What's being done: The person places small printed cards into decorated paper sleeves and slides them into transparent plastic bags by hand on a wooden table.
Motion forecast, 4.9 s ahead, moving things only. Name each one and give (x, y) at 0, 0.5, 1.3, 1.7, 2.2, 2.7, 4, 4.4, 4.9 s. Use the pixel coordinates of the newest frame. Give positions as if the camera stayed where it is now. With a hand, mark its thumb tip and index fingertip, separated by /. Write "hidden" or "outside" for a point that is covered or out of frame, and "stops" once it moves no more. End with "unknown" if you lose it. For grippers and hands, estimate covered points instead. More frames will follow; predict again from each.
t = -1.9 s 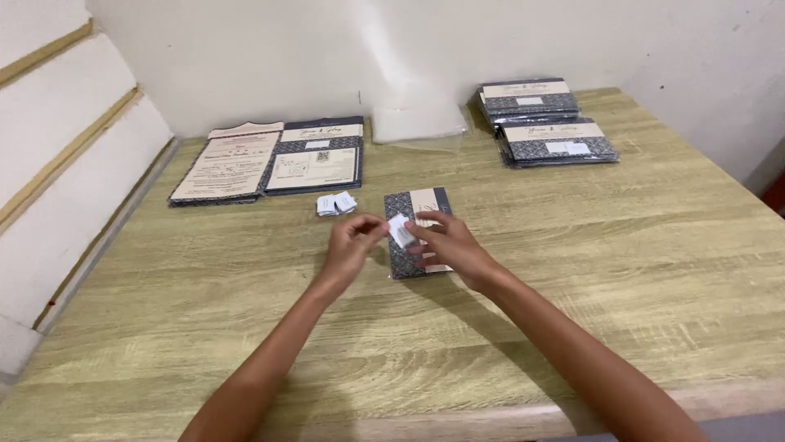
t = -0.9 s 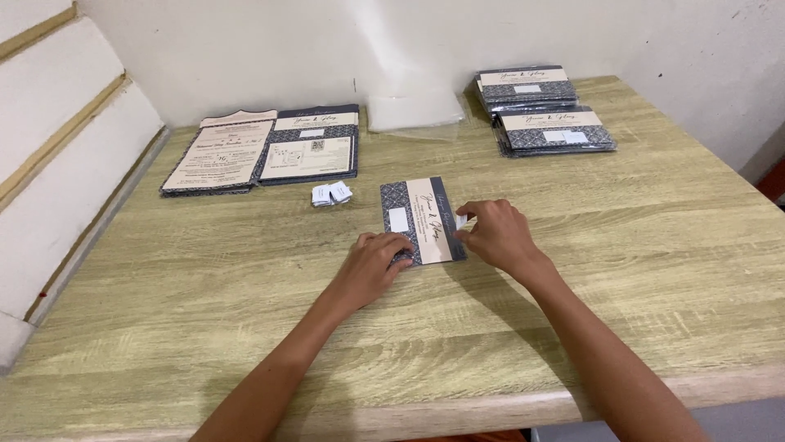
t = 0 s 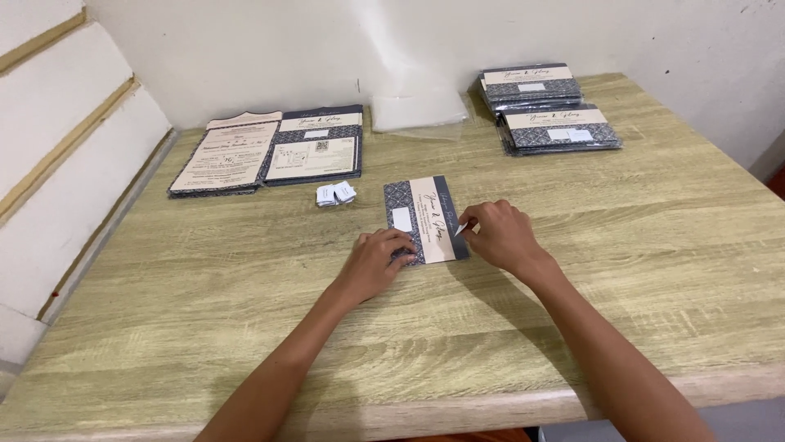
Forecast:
small white printed card: (461, 228) (462, 226) (465, 223) (466, 225) (464, 226) (466, 224) (465, 224) (461, 227) (426, 261)
left hand: (412, 257)/(414, 251) (404, 256)/(414, 246) (390, 265)/(413, 258) (390, 263)/(413, 253) (412, 265)/(412, 256) (413, 266)/(412, 257) (413, 262)/(414, 258) (413, 255)/(414, 252) (410, 250)/(411, 243)
right hand: (470, 233)/(461, 229) (466, 233)/(459, 228) (469, 230)/(465, 224) (470, 230)/(466, 225) (468, 230)/(463, 227) (467, 232)/(467, 228) (465, 233)/(467, 228) (460, 233)/(458, 231) (441, 265)/(445, 266)

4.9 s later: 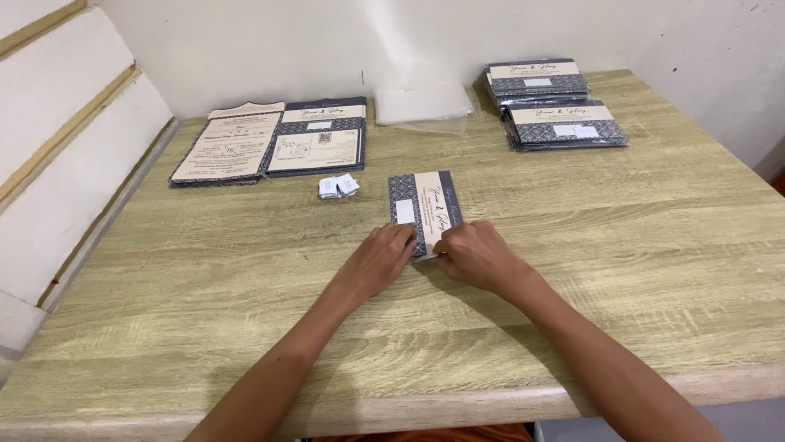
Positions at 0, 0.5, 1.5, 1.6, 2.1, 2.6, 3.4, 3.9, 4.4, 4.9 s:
navy and cream invitation in clear plastic bag: (427, 214) (427, 214) (427, 214) (427, 214) (427, 213) (427, 214) (428, 214) (431, 215) (429, 209) (436, 195)
small white printed card: (429, 255) (428, 249) (430, 258) (432, 255) (431, 249) (428, 248) (428, 237) (426, 238) (424, 234) (420, 213)
left hand: (414, 245)/(414, 237) (414, 244)/(414, 236) (415, 246)/(417, 236) (414, 246)/(417, 237) (415, 246)/(416, 239) (415, 246)/(417, 240) (388, 235)/(381, 240) (395, 242)/(391, 245) (399, 243)/(394, 238) (397, 228)/(386, 218)
right hand: (445, 260)/(448, 261) (448, 259)/(449, 254) (432, 278)/(431, 267) (431, 275)/(429, 261) (434, 269)/(440, 250) (440, 282)/(442, 273) (470, 234)/(476, 230) (466, 232)/(467, 238) (465, 229)/(465, 229) (469, 203)/(470, 207)

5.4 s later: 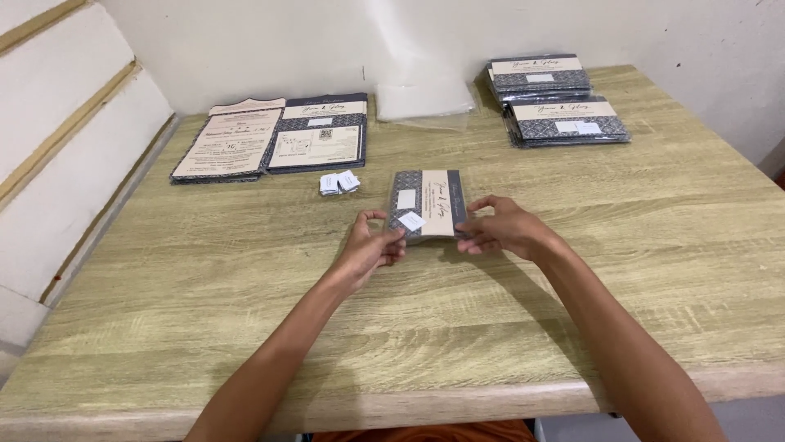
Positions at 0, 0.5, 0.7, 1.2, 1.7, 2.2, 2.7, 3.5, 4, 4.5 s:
navy and cream invitation in clear plastic bag: (428, 205) (434, 214) (433, 215) (432, 214) (436, 216) (436, 218) (435, 218) (437, 215) stops
small white printed card: (412, 221) (418, 239) (421, 240) (419, 240) (421, 242) (423, 244) (422, 244) (423, 240) stops
left hand: (401, 230)/(382, 215) (412, 259)/(406, 238) (427, 281)/(418, 246) (408, 255)/(409, 251) (407, 256)/(410, 257) (403, 256)/(405, 253) (403, 253)/(404, 255) (401, 248)/(404, 248) (401, 247)/(403, 246) (406, 245)/(403, 241)
right hand: (457, 226)/(469, 212) (449, 235)/(470, 218) (453, 275)/(447, 229) (457, 258)/(455, 257) (460, 254)/(455, 252) (461, 254)/(458, 253) (461, 256)/(459, 253) (465, 252)/(462, 249) (473, 254)/(468, 245) (477, 257)/(473, 240)

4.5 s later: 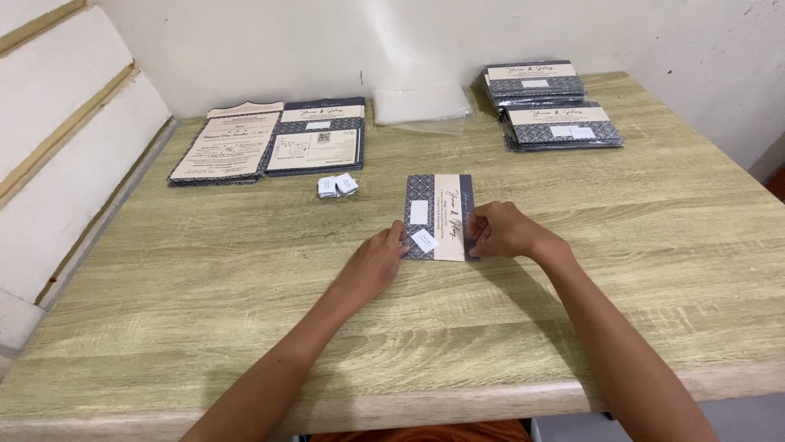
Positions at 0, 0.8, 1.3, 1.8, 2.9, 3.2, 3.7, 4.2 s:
navy and cream invitation in clear plastic bag: (440, 216) (442, 215) (443, 216) (441, 216) (442, 217) (442, 216) (436, 214) (440, 197)
left hand: (405, 247)/(402, 243) (396, 246)/(394, 243) (419, 263)/(425, 253) (411, 256)/(410, 244) (404, 241)/(397, 240) (403, 246)/(397, 243) (402, 245)/(398, 248) (396, 247)/(394, 236)
right hand: (474, 259)/(471, 242) (483, 257)/(476, 238) (479, 261)/(475, 239) (462, 254)/(467, 233) (475, 227)/(485, 225) (477, 226)/(485, 223) (466, 215)/(472, 227) (467, 211)/(466, 197)

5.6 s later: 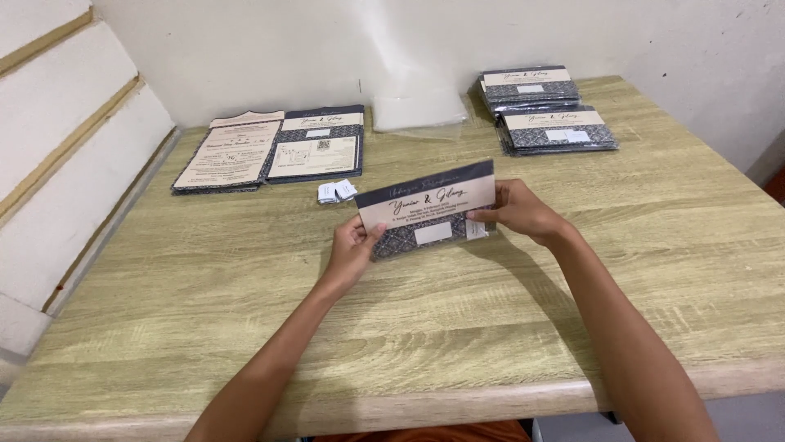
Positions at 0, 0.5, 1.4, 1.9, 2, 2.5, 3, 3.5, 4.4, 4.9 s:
navy and cream invitation in clear plastic bag: (428, 211) (413, 192) (412, 194) (412, 192) (412, 192) (413, 193) (413, 227) (404, 251) (396, 277) (395, 278)
small white printed card: (476, 227) (471, 208) (467, 205) (465, 200) (465, 200) (464, 199) (450, 233) (450, 259) (452, 276) hidden
left hand: (387, 224)/(384, 218) (371, 211)/(367, 206) (367, 213)/(363, 204) (367, 213)/(363, 203) (366, 214)/(362, 203) (366, 218)/(358, 206) (420, 238)/(425, 224) (446, 251)/(451, 246) (456, 263)/(450, 264) (454, 262)/(457, 266)
right hand: (466, 221)/(459, 197) (467, 205)/(465, 210) (471, 198)/(462, 198) (478, 198)/(465, 197) (480, 201)/(465, 198) (480, 200)/(465, 197) (467, 231)/(460, 247) (458, 240)/(456, 267) (463, 247)/(463, 277) (464, 250)/(463, 278)

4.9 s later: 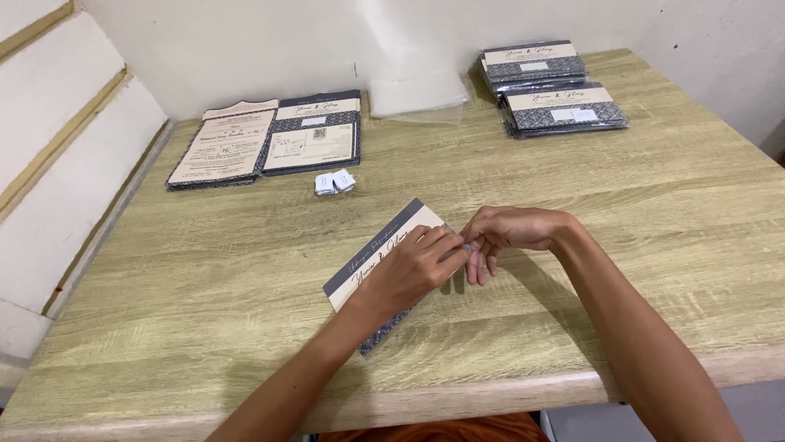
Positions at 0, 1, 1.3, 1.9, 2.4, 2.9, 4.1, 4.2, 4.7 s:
navy and cream invitation in clear plastic bag: (396, 271) (395, 273) (395, 272) (400, 272) (399, 274) (407, 252) (438, 173) (476, 151) (564, 115)
small white printed card: hidden hidden hidden hidden (464, 261) (446, 222) (467, 130) (509, 109) (605, 118)
left hand: (457, 253)/(459, 257) (457, 262)/(458, 258) (456, 263)/(458, 261) (461, 268)/(461, 268) (464, 270)/(469, 262) (385, 211)/(375, 199) (366, 199)/(366, 197) (374, 216)/(371, 206) (379, 226)/(376, 220)
right hand: (467, 241)/(466, 270) (461, 236)/(463, 270) (459, 240)/(462, 271) (461, 245)/(463, 272) (467, 258)/(464, 273) (452, 221)/(447, 221) (465, 188)/(462, 187) (493, 159)/(491, 159) (562, 130)/(568, 132)

